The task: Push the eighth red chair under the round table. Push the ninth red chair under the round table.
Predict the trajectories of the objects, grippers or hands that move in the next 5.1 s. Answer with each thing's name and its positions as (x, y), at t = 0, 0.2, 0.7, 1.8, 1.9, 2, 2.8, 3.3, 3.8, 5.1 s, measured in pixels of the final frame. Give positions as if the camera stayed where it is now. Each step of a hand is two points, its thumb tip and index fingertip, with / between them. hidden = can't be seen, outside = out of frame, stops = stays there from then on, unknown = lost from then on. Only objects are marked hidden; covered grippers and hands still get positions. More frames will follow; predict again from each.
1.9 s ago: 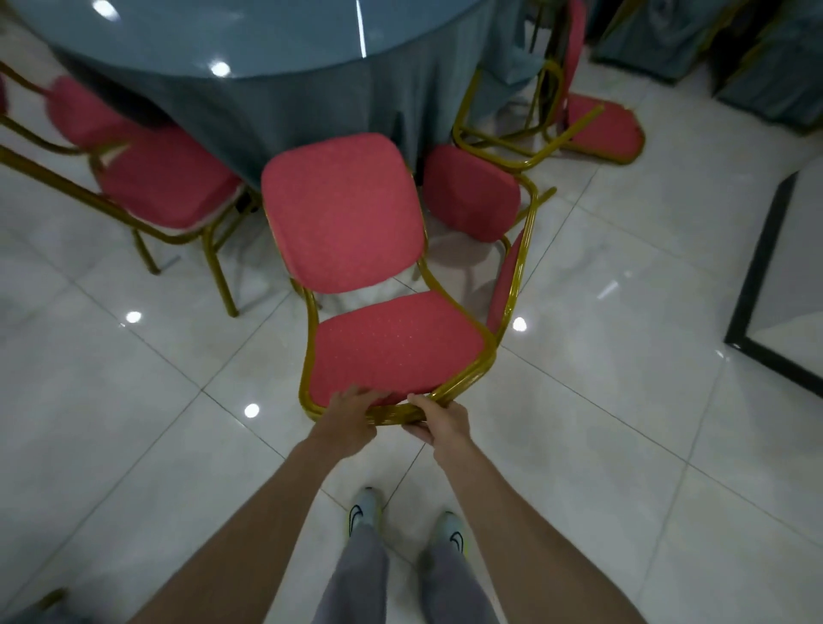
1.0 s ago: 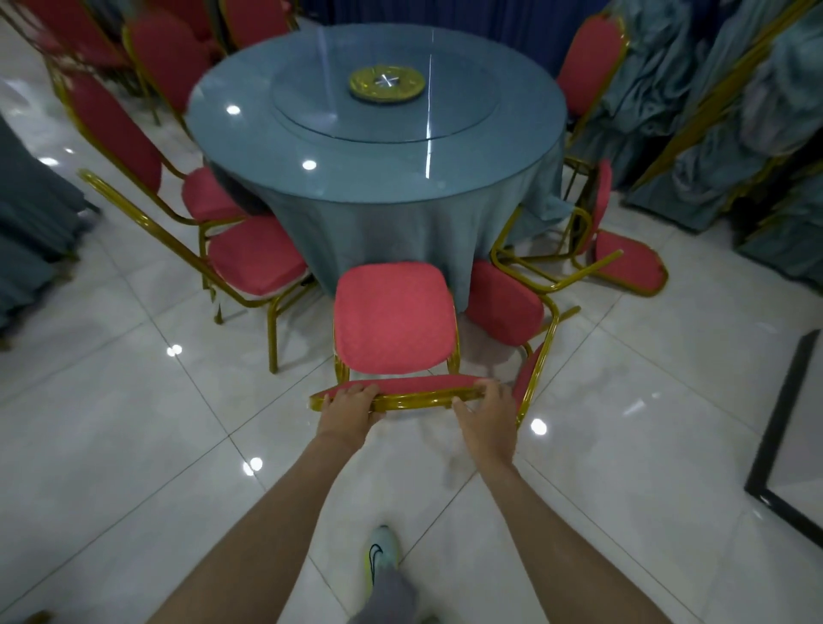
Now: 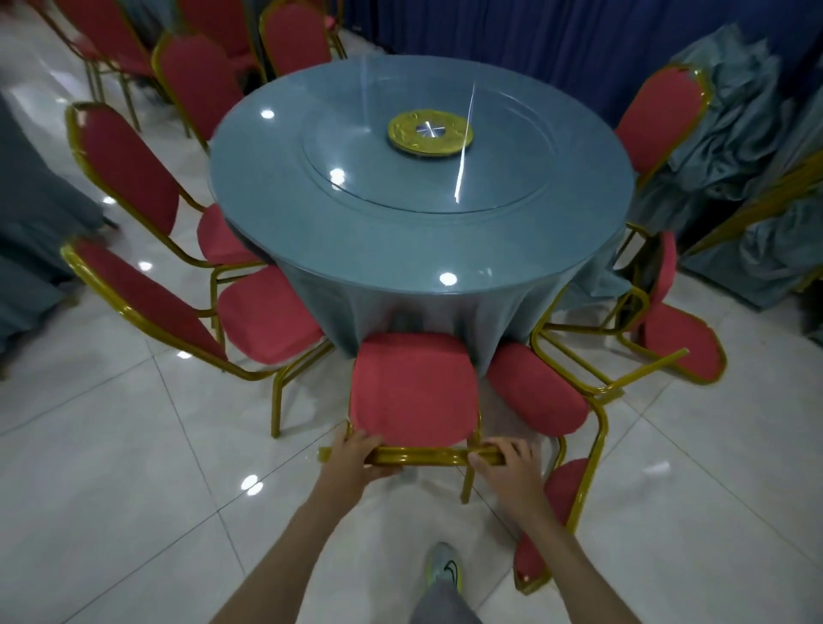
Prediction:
red padded chair with gold frame: (414, 412) (415, 403) (415, 377) stops
left hand: (399, 471)/(392, 458) (398, 451)/(395, 434) (400, 398)/(391, 387) (399, 404)/(388, 394) (400, 403)/(381, 394) (398, 402)/(376, 393) (461, 451)/(464, 428) (635, 543)/(654, 538) (661, 474)/(670, 471) (608, 432)/(613, 422)
right hand: (470, 456)/(480, 449) (467, 436)/(474, 424) (466, 384)/(472, 375) (464, 385)/(491, 375) (463, 384)/(495, 375) (465, 387)/(494, 379) (586, 506)/(575, 497) outside/(796, 622) (786, 518)/(770, 512) (653, 401)/(652, 407)

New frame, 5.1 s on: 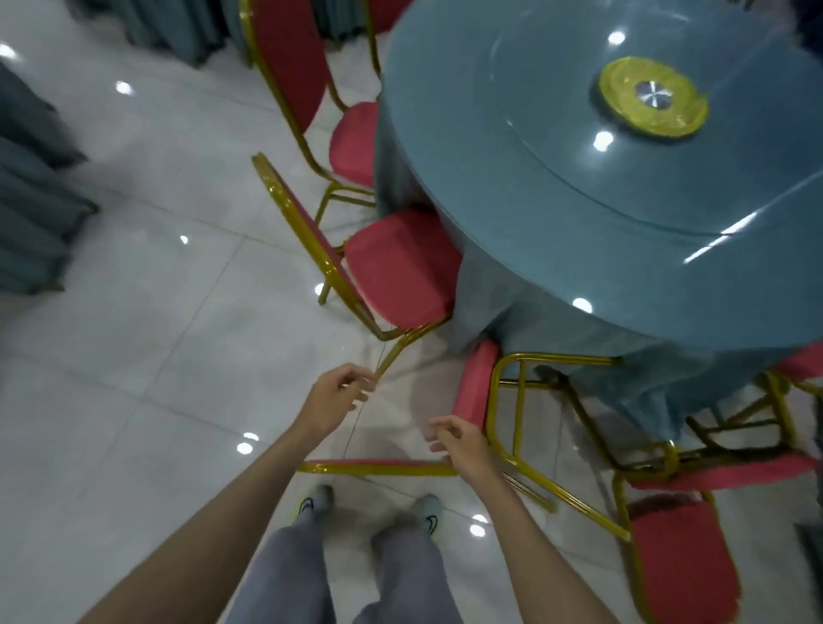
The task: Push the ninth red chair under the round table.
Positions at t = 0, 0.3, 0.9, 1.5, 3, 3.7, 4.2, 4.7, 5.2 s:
red padded chair with gold frame: (472, 412) (472, 412) (472, 412) (469, 425) (401, 429) (426, 439) (466, 458) (508, 471) (542, 476)
left hand: (359, 381)/(372, 382) (294, 439)/(314, 427) (257, 468)/(271, 462) (270, 491)/(281, 486) (198, 514)/(185, 499) (245, 534)/(223, 528) outside/(322, 596) outside/(424, 619) outside
right hand: (442, 434)/(430, 431) (409, 456)/(397, 455) (364, 482)/(358, 481) (340, 482)/(339, 460) (275, 512)/(269, 502) (352, 552)/(350, 544) (377, 611)/(378, 601) outside outside

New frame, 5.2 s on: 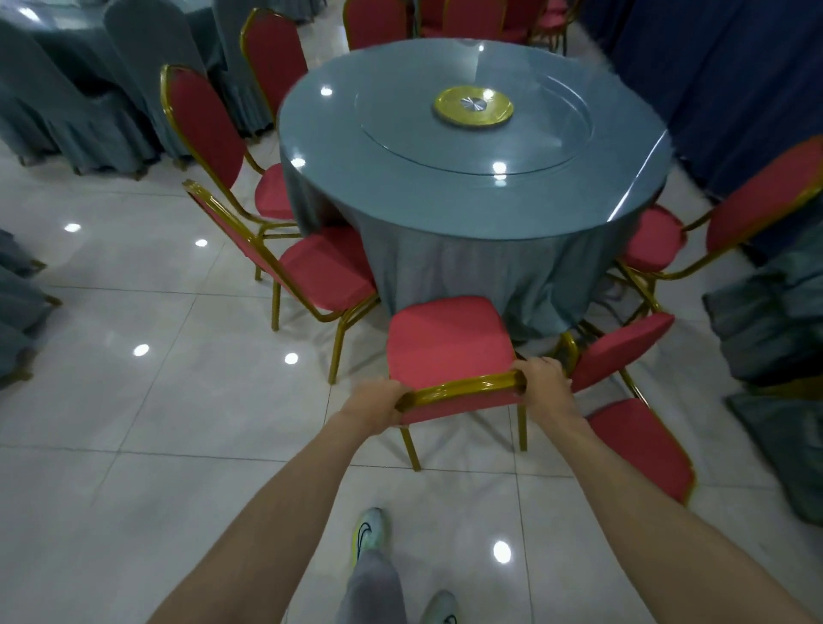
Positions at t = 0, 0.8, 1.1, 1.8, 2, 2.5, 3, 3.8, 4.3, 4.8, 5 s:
red padded chair with gold frame: (454, 364) (450, 360) (449, 351) (448, 333) (444, 337) (446, 331) (448, 324) stops
left hand: (412, 414)/(405, 406) (420, 366)/(419, 364) (419, 348)/(419, 346) (403, 319)/(408, 318) (403, 327)/(407, 328) (413, 313)/(416, 313) (420, 310)/(422, 307) (462, 295)/(444, 298) (465, 293)/(468, 288) (660, 341)/(672, 338) (736, 355)/(752, 355)
right hand: (520, 390)/(509, 384) (526, 367)/(515, 366) (521, 352)/(508, 352) (506, 333)/(491, 334) (505, 343)/(490, 340) (510, 332)/(500, 323) (501, 322)/(509, 308) (502, 301)/(511, 306) (549, 326)/(541, 323) (719, 377)/(710, 370) (806, 400)/(798, 393)

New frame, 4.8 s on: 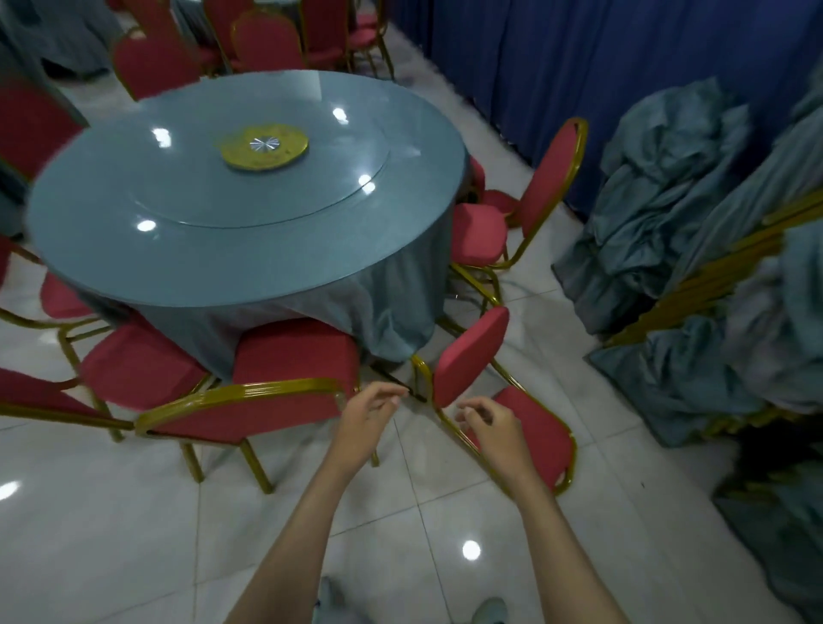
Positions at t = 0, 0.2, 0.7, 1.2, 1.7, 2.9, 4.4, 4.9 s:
left hand: (397, 399)/(406, 393) (469, 391)/(480, 388) (530, 345)/(543, 342) (556, 289)/(566, 285) (599, 296)/(603, 292) (652, 448)/(655, 439) (541, 504)/(546, 496) (565, 509)/(569, 502)
right hand: (466, 413)/(457, 409) (543, 411)/(533, 408) (607, 363)/(594, 361) (613, 311)/(603, 311) (642, 300)/(636, 304) (690, 419)/(689, 426) (565, 478)/(561, 481) (593, 485)/(585, 486)

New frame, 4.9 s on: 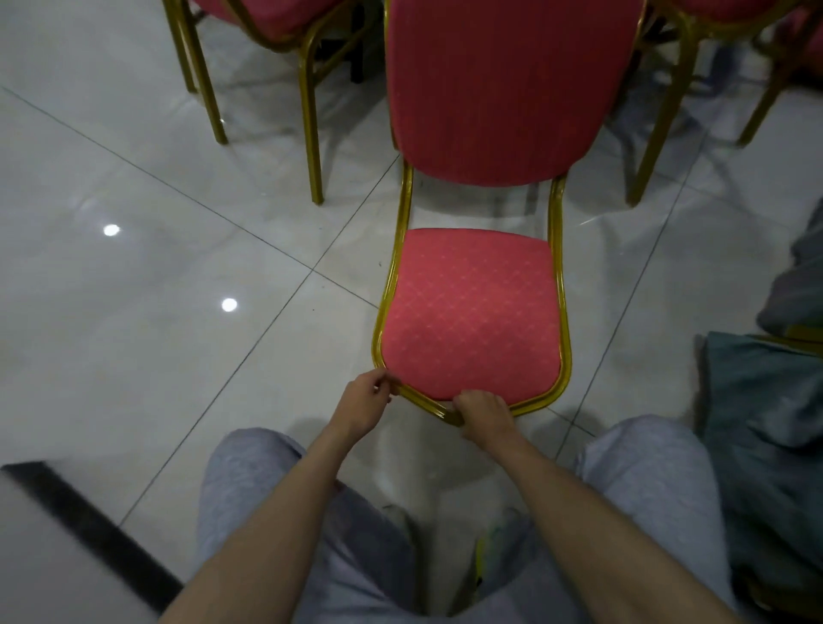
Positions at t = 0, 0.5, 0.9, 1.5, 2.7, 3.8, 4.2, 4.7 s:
red padded chair with gold frame: (486, 212) (494, 168) (503, 100) outside outside outside outside outside
left hand: (381, 385)/(399, 387) (329, 395)/(365, 389) (127, 415)/(249, 287) unknown
right hand: (471, 422)/(463, 413) (481, 486)/(471, 439) (503, 481)/(509, 392) unknown

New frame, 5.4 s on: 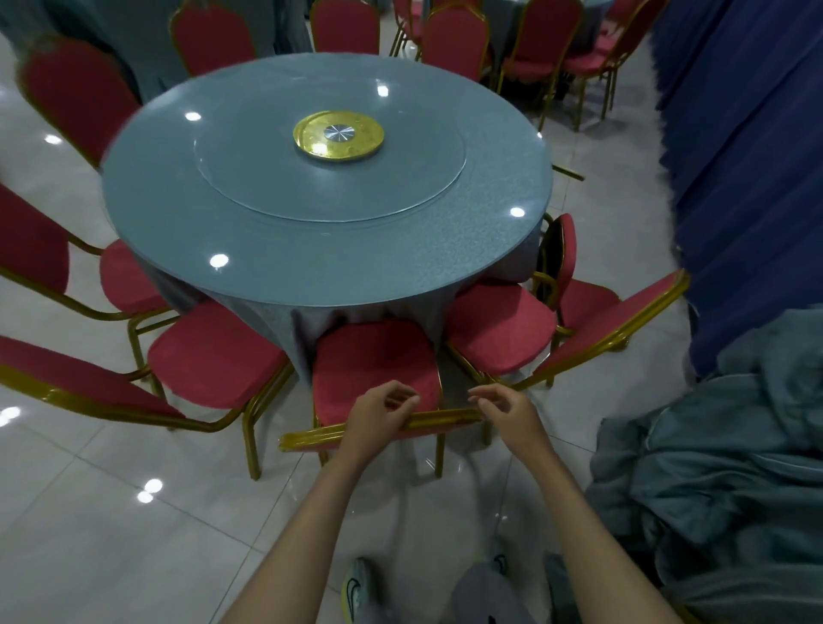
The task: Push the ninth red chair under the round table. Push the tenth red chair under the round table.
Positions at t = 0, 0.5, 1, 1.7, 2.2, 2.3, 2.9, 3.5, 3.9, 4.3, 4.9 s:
left hand: (421, 399)/(420, 400) (512, 356)/(518, 361) (576, 305)/(581, 310) (592, 227)/(595, 230) (588, 228)/(591, 231) (588, 234)/(591, 237) (605, 276)/(610, 277) (602, 335)/(604, 322) (606, 334)/(611, 323) (614, 299)/(619, 296) (624, 226)/(634, 219)
right hand: (479, 401)/(470, 394) (586, 371)/(576, 366) (642, 309)/(631, 304) (638, 226)/(629, 223) (621, 221)/(615, 222) (620, 223)/(615, 225) (636, 260)/(633, 263) (661, 276)/(651, 277) (666, 274)/(653, 272) (668, 263)/(660, 263) (658, 208)/(653, 208)

